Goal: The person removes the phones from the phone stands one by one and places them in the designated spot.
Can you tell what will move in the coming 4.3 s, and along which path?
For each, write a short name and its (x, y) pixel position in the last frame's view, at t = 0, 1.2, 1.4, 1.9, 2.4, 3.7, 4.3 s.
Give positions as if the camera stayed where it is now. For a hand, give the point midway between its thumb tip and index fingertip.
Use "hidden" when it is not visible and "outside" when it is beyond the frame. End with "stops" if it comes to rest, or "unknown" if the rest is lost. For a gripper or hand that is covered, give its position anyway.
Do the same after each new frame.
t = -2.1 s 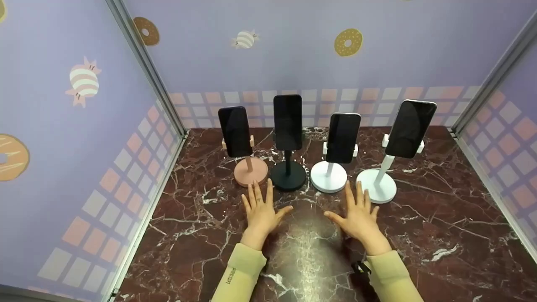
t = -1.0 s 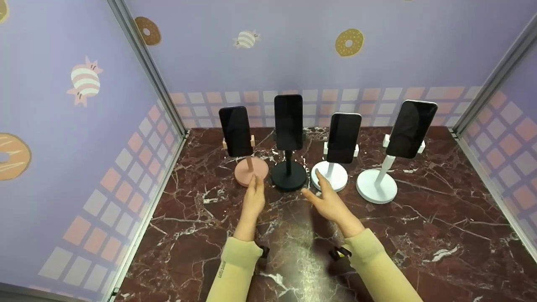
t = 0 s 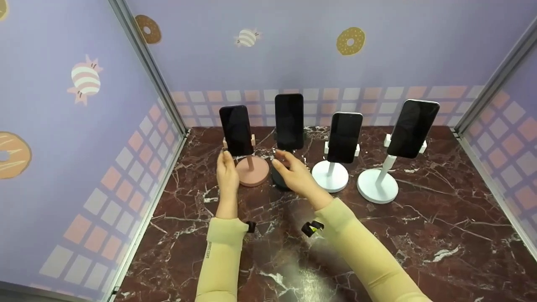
pink phone stand: (251, 165) (251, 165) (251, 165) (250, 166) (249, 167) (261, 188) (289, 203)
black phone with dark blue edges: (237, 130) (237, 130) (237, 130) (237, 131) (238, 132) (251, 150) (288, 165)
left hand: (223, 148) (221, 132) (222, 134) (223, 137) (225, 139) (236, 159) (270, 173)
right hand: (272, 152) (253, 135) (252, 135) (251, 134) (251, 136) (264, 154) (301, 170)

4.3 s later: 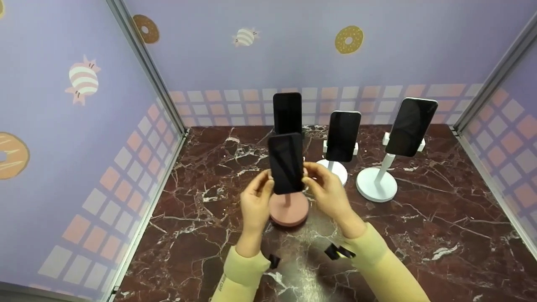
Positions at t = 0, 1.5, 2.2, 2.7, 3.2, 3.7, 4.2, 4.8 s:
pink phone stand: (288, 202) (319, 212) stops
black phone with dark blue edges: (286, 164) (327, 179) stops
left hand: (269, 172) (306, 184) stops
right hand: (299, 169) (338, 187) (338, 184) (329, 165) (301, 159) (302, 162) (305, 159) (310, 160)

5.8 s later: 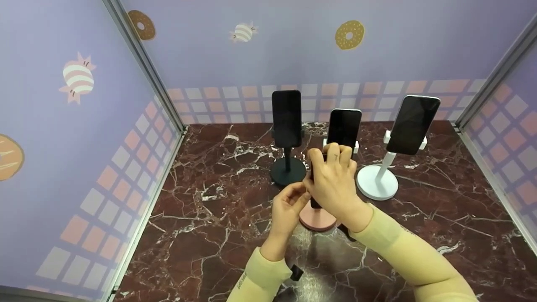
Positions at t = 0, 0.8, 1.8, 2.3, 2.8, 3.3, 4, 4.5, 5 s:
black phone with dark blue edges: (327, 180) (328, 182) (330, 183) (331, 184) (328, 184) (326, 184) (324, 190) (329, 193) (337, 196)
right hand: (310, 160) (311, 163) (312, 165) (313, 165) (311, 165) (309, 166) (307, 172) (313, 175) (321, 176)

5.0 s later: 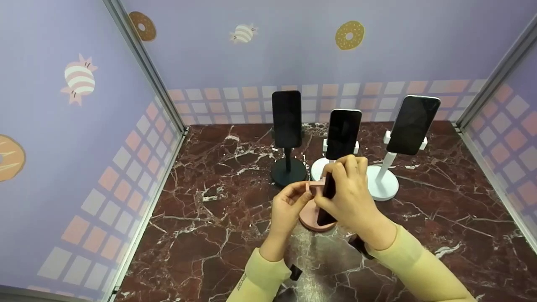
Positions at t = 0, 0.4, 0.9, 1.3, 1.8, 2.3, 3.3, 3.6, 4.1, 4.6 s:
black phone with dark blue edges: (337, 196) (345, 197) (357, 200) (366, 203) (369, 208) (368, 215) (367, 225) (367, 229) (365, 234) (359, 232)
right hand: (321, 176) (329, 177) (344, 178) (353, 180) (357, 186) (356, 193) (355, 204) (354, 207) (350, 212) (344, 212)

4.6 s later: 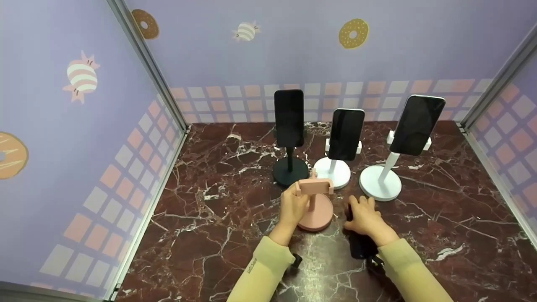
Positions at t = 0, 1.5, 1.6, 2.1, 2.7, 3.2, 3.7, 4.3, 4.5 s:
pink phone stand: (313, 206) (251, 177) (251, 174) (250, 168) stops
left hand: (308, 182) (243, 157) (243, 156) (244, 150) (242, 148) stops

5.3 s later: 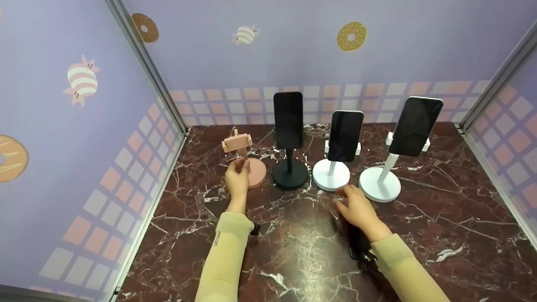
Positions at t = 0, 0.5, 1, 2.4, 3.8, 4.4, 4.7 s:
black phone stand: (289, 167) (289, 167) (289, 167) (290, 167) (292, 186) (310, 202) (315, 204)
large black phone: (289, 120) (289, 120) (289, 120) (289, 120) (294, 137) (318, 154) (324, 159)
left hand: (244, 156) (258, 150) (267, 141) (272, 128) (276, 147) (297, 164) (303, 167)
right hand: (333, 193) (317, 180) (302, 159) (300, 126) (305, 143) (329, 161) (335, 166)

